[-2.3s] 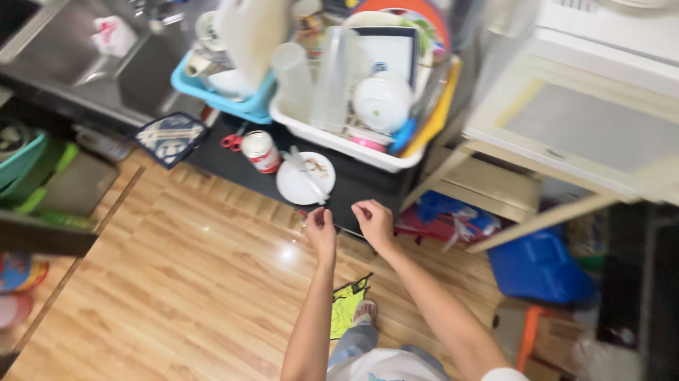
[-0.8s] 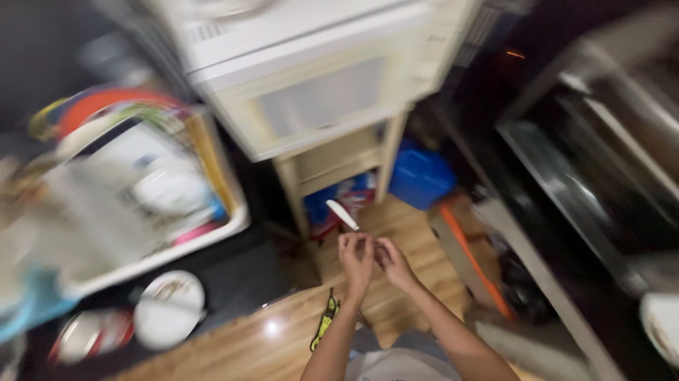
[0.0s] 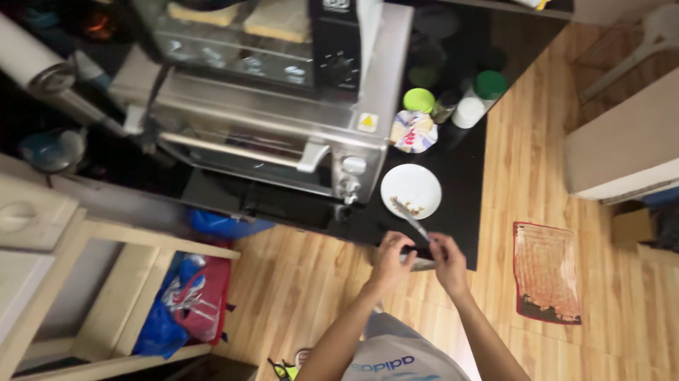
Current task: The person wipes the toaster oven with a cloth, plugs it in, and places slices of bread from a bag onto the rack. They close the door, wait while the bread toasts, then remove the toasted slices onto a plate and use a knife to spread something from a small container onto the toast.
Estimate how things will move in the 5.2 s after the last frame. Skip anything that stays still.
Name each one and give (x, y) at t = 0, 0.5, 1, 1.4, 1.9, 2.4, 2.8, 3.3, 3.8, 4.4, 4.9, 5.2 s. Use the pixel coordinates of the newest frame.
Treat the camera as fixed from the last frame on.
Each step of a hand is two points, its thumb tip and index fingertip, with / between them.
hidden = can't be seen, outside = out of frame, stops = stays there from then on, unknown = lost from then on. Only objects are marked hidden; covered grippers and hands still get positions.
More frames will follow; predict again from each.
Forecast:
silver table knife: (411, 220) (419, 183) (408, 181) (417, 177) (429, 184) stops
white floral saucer: outside outside outside outside outside outside outside outside outside outside outside (236, 312)
left hand: (413, 252)/(409, 243) (414, 239)/(407, 221) (415, 231)/(406, 214) (407, 230)/(402, 214) (298, 245)/(290, 242) outside outside outside outside outside outside (201, 372)/(205, 372)
right hand: (432, 242)/(431, 235) (437, 198)/(437, 190) (429, 192)/(427, 187) (437, 185)/(441, 174) (325, 229)/(331, 222) outside outside outside outside outside (202, 341)/(202, 333) (298, 284)/(298, 279)

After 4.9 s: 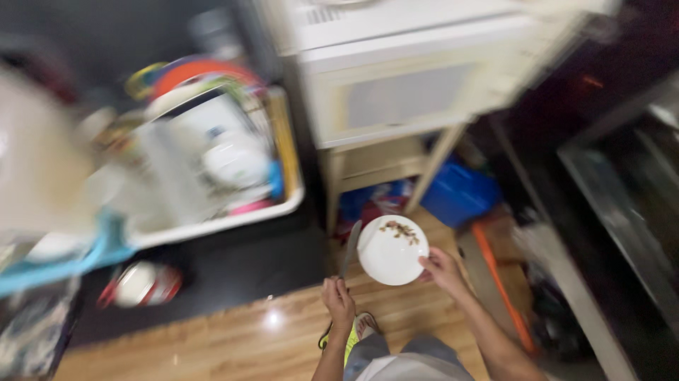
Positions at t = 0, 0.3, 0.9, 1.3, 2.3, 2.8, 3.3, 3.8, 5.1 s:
silver table knife: (349, 251) (454, 251) outside outside outside outside outside outside outside
white floral saucer: (393, 250) (512, 282) outside outside outside outside outside outside outside
left hand: (339, 279)/(342, 283) (406, 272)/(406, 275) (555, 364)/(555, 358) outside outside outside outside outside outside
right hand: (419, 256)/(417, 250) (524, 310)/(522, 306) outside outside outside outside outside outside outside

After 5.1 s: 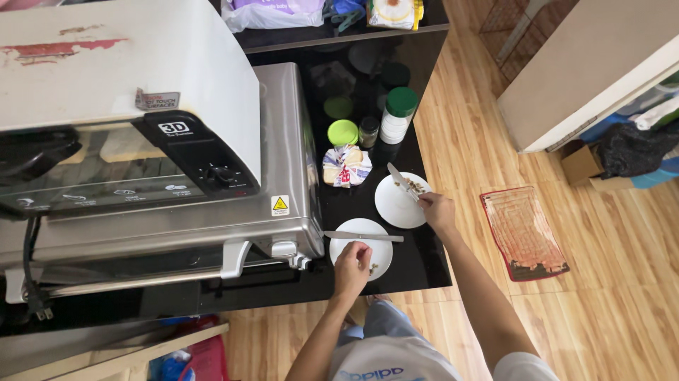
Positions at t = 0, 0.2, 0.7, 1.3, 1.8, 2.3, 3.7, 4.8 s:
silver table knife: (406, 184) (402, 185) (411, 199) stops
small jar with lime-green lid: (343, 133) (343, 133) (343, 133) (339, 142) (355, 111) (394, 159) (348, 189) (344, 196)
printed plastic bread bag: (346, 166) (346, 166) (346, 166) (348, 168) (344, 157) (344, 142) (337, 148) (337, 148)
left hand: (370, 249)/(365, 249) (374, 238)/(369, 238) (375, 206)/(363, 194) (367, 190)/(330, 189) (361, 178)/(329, 178) (364, 172)/(334, 166) (360, 234)/(351, 223) (376, 244)/(365, 229)
right hand: (419, 201)/(421, 196) (416, 199)/(418, 196) (374, 143)/(363, 134) (356, 155)/(328, 140) (369, 131)/(345, 97) (401, 182)/(389, 141) (355, 205)/(339, 182) (393, 230)/(393, 220)

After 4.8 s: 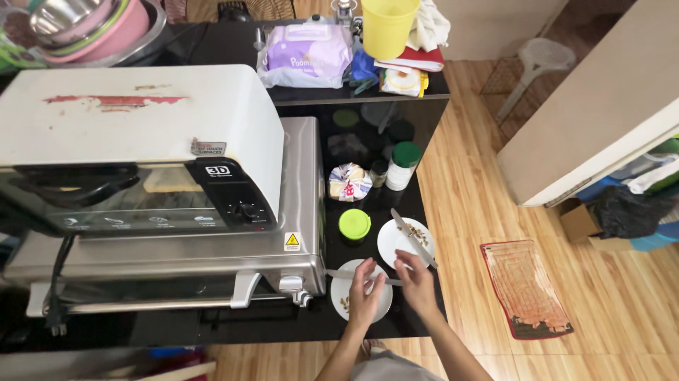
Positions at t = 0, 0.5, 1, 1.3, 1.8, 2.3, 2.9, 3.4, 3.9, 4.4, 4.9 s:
left hand: (381, 277)/(371, 262) (368, 292)/(368, 291) (363, 294)/(362, 297) (373, 289)/(369, 293) (372, 299)/(367, 289) (297, 373)/(298, 366) (104, 279)/(101, 268) (102, 199)/(115, 190) (93, 196)/(111, 192) (93, 195)/(113, 197) (97, 203)/(113, 198)
right hand: (398, 264)/(398, 255) (374, 291)/(378, 286) (370, 290)/(373, 286) (376, 283)/(377, 280) (378, 275)/(380, 270) (394, 264)/(388, 266) (249, 255)/(248, 248) (141, 212)/(145, 188) (133, 209)/(141, 176) (123, 218)/(135, 180) (197, 254)/(196, 237)

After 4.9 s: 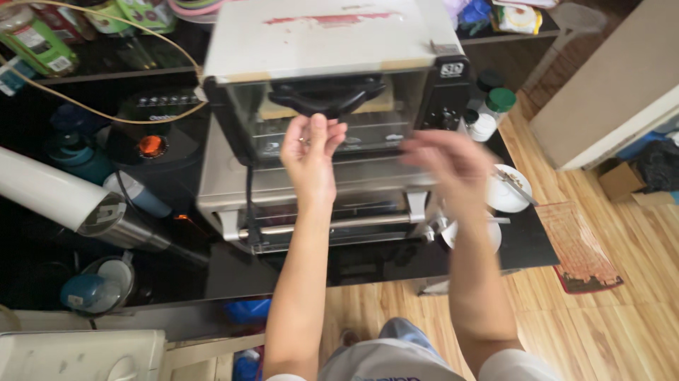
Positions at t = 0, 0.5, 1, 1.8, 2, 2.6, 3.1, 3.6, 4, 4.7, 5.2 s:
silver table knife: (495, 220) (495, 220) (466, 213) (466, 217) (465, 220) (494, 227) (459, 209) (403, 179) (321, 136) (294, 115) hidden
white floral saucer: (473, 233) (473, 233) (473, 233) (473, 233) (473, 233) (475, 226) (521, 272) (391, 258) (302, 212) (281, 194) (273, 194)
glass toaster oven door with black handle: (329, 114) (333, 174) (350, 199) (362, 200) (361, 193) stops
slice of toasted white bread: (284, 107) (284, 107) (284, 107) (284, 107) (284, 107) (284, 107) (284, 107) (284, 107) (284, 107) (284, 107) (297, 93)
left hand: (317, 116)/(322, 115) (315, 199)/(312, 189) (322, 236)/(327, 232) (334, 247)/(335, 236) (359, 254)/(358, 248) (460, 238)/(453, 238) (487, 284)/(479, 275) (359, 297)/(344, 278) (291, 248)/(278, 237) (280, 226)/(268, 217) (274, 224)/(265, 215)
right hand: (429, 149)/(430, 132) (496, 201)/(497, 198) (477, 218)/(475, 207) (474, 219)/(471, 215) (477, 221)/(471, 218) (498, 232)/(496, 226) (564, 223)/(565, 216) (524, 195)/(517, 172) (372, 165)/(351, 119) (330, 158)/(330, 104) (314, 140)/(313, 94)

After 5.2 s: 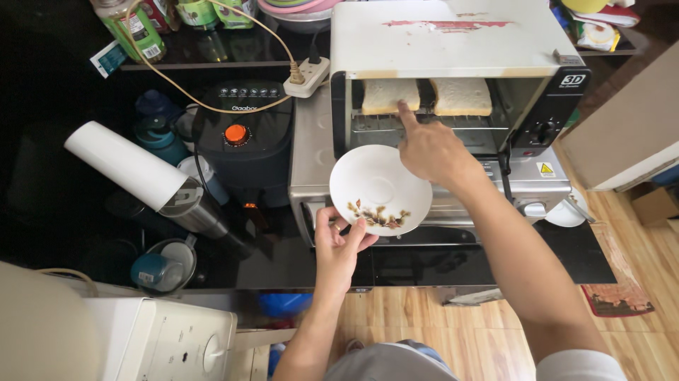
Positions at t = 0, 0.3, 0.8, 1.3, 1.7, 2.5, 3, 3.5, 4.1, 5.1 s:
silver table knife: hidden hidden hidden (611, 253) outside outside outside outside outside outside
silver table knife: (579, 208) (579, 208) (579, 208) (579, 208) (579, 208) (579, 208) (579, 208) (579, 208) (568, 187) (605, 186)
white floral saucer: (568, 210) (568, 210) (568, 210) (568, 210) (568, 210) (568, 210) (568, 210) (568, 210) (574, 196) (592, 199)
white floral saucer: (380, 190) (384, 190) (396, 197) (453, 222) (580, 272) (514, 244) stops
slice of toasted white bread: (390, 96) (394, 104) (394, 189) (455, 215) (585, 265) (514, 242) (508, 237) (510, 236) (519, 233) (519, 233)
left hand: (362, 220)/(349, 211) (367, 221)/(354, 211) (376, 230)/(364, 220) (428, 252)/(416, 238) (542, 288)/(529, 270) (504, 261)/(495, 255) (500, 257)/(491, 253) (503, 257)/(495, 251) (563, 216)/(560, 208) (589, 221)/(583, 214)
right hand: (406, 142)/(407, 98) (417, 162)/(417, 111) (447, 255)/(433, 187) (561, 323)/(547, 257) outside (567, 247)/(568, 242) (557, 241)/(556, 229) (546, 244)/(548, 233) (571, 203)/(577, 196) (608, 209)/(614, 207)

